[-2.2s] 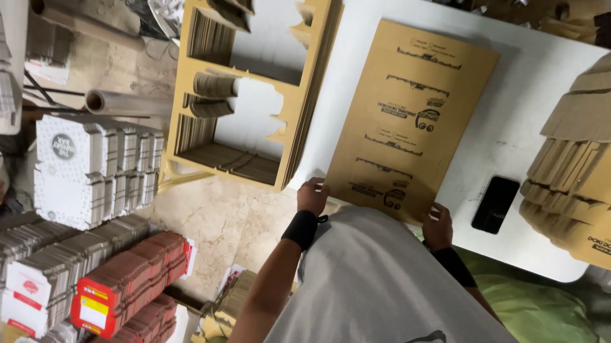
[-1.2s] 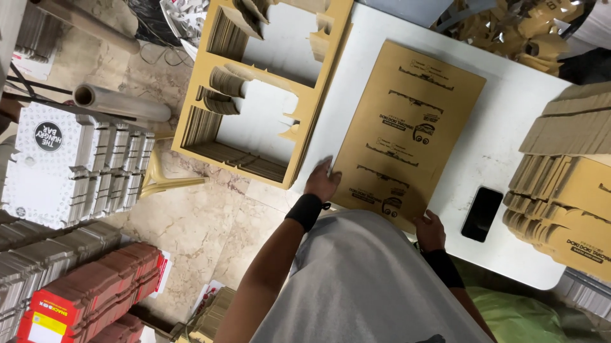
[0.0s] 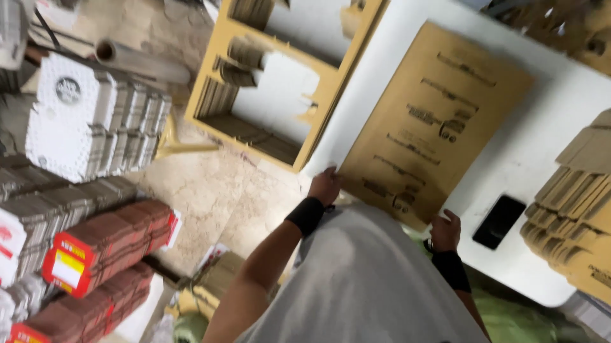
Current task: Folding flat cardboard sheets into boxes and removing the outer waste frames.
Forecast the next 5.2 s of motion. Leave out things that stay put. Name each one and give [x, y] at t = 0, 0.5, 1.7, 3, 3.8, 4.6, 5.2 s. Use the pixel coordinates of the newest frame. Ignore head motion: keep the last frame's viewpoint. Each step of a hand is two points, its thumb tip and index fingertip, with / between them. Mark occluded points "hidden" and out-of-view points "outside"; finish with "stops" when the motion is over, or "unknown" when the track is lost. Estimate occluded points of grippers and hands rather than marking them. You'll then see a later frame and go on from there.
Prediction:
bunch of printed brown cardboard sheets with silver backing: [434, 124] [435, 131] [431, 134] [435, 126] [479, 100] [463, 87] [466, 84]
left hand: [342, 175]/[335, 167] [333, 181]/[333, 175] [364, 193]/[360, 170] [336, 187]/[338, 165] [408, 105]/[400, 99] [410, 84]/[394, 76] [412, 87]/[392, 80]
right hand: [433, 216]/[446, 212] [425, 219]/[434, 215] [453, 223]/[451, 216] [460, 200]/[456, 195] [523, 129]/[517, 142] [450, 102]/[461, 99] [444, 88]/[455, 81]

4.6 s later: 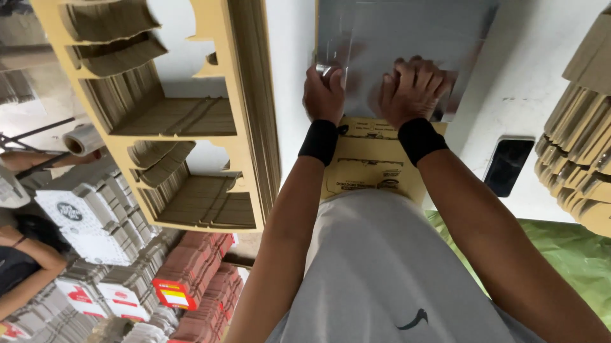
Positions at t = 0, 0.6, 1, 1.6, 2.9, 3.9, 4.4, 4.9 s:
bunch of printed brown cardboard sheets with silver backing: [401, 48] [403, 42] [396, 51] [398, 61] [385, 131] [370, 100] [366, 103] [366, 103]
left hand: [337, 73]/[318, 65] [342, 72]/[319, 69] [335, 68]/[320, 62] [321, 97]/[316, 100] [304, 158]/[305, 153] [317, 181]/[305, 162] stops
right hand: [390, 77]/[402, 69] [375, 67]/[382, 57] [406, 78]/[406, 71] [489, 181]/[527, 176] [439, 197]/[440, 181] [490, 221]/[499, 205] [492, 216]/[504, 198] [493, 213]/[495, 199]

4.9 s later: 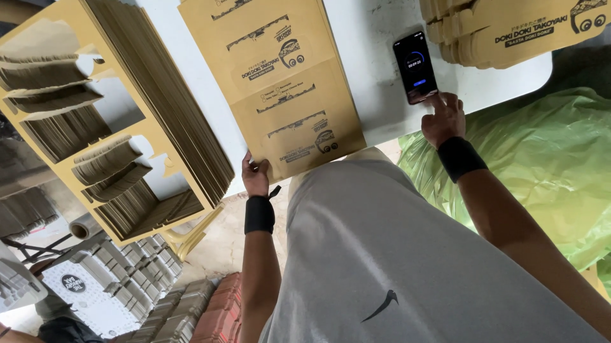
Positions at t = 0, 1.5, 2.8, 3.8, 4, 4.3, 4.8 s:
right hand: [431, 118]/[425, 105] [422, 97]/[438, 88] [412, 90]/[435, 78] [413, 95]/[433, 80] [419, 88]/[434, 81] [431, 87]/[424, 80] [409, 74]/[398, 51]

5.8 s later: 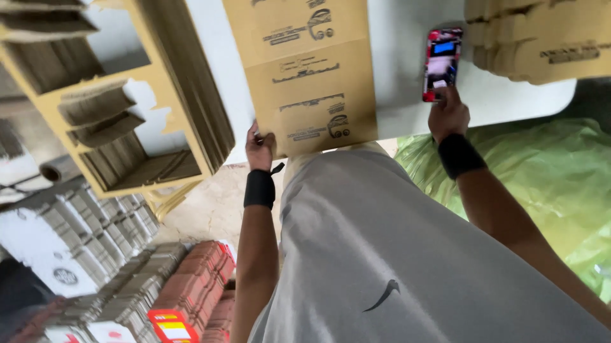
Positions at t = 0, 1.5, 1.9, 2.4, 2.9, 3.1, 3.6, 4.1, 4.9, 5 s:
bunch of printed brown cardboard sheets with silver backing: [304, 52] [295, 55] [314, 46] [310, 68] [311, 74] [317, 69] [314, 66] [310, 58] [303, 59] [302, 56]
left hand: [272, 133]/[257, 120] [284, 141]/[278, 121] [289, 137]/[289, 142] [275, 143]/[268, 139] [275, 137]/[270, 135] [286, 133]/[273, 134] [282, 136]/[271, 130] [273, 118]/[263, 123] [272, 118]/[267, 121] [272, 118]/[267, 121]
right hand: [441, 99]/[435, 91] [374, 128]/[377, 130] [290, 145]/[301, 148] [278, 146]/[292, 150] [285, 145]/[298, 149] [294, 144]/[303, 147] [300, 147]/[308, 150] [285, 144]/[295, 148] [267, 105]/[280, 116] [267, 106]/[278, 116]

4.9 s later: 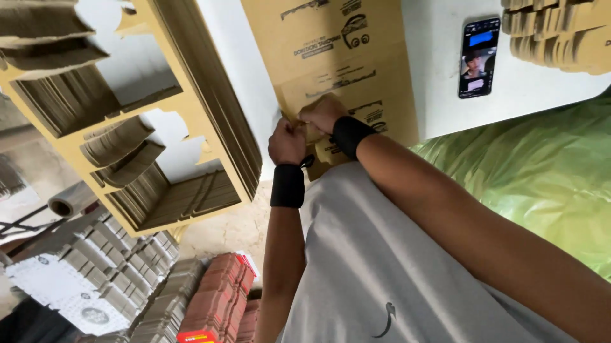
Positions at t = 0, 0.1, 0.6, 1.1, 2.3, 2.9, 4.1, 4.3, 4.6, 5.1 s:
bunch of printed brown cardboard sheets with silver backing: [329, 62] [329, 60] [334, 62] [326, 58] [327, 65] [326, 67] [336, 73] [332, 74] [329, 70] [322, 68]
left hand: [300, 128]/[294, 132] [300, 129]/[295, 132] [302, 128]/[294, 131] [301, 132]/[293, 133] [310, 134]/[300, 140] [311, 135]/[303, 140] [324, 160]/[300, 141] [321, 170]/[291, 147] [360, 123]/[328, 92] [388, 102]/[346, 67]
right hand: [296, 116]/[311, 126] [297, 117]/[310, 127] [299, 116]/[310, 125] [470, 90]/[479, 70] [315, 147]/[331, 150] [323, 138]/[331, 147] [409, 117]/[412, 116] [393, 122]/[393, 125] [391, 126]/[396, 127] [388, 126]/[391, 130]

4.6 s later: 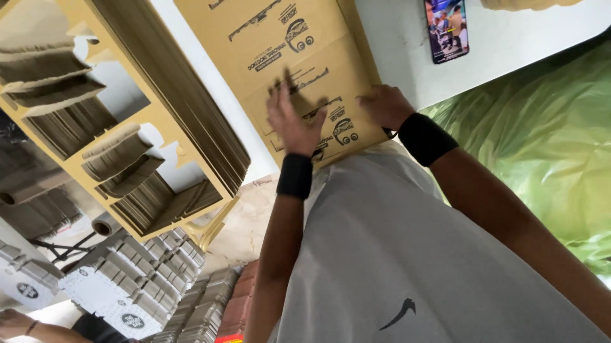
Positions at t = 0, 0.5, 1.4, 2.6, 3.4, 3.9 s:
left hand: [323, 108]/[281, 82] [351, 82]/[300, 56] [350, 107]/[319, 61] [356, 126]/[326, 77] stops
right hand: [362, 107]/[369, 108] [361, 108]/[365, 111] [356, 100]/[366, 107] [366, 118]/[375, 119] [358, 133]/[359, 132] [353, 115]/[355, 119]

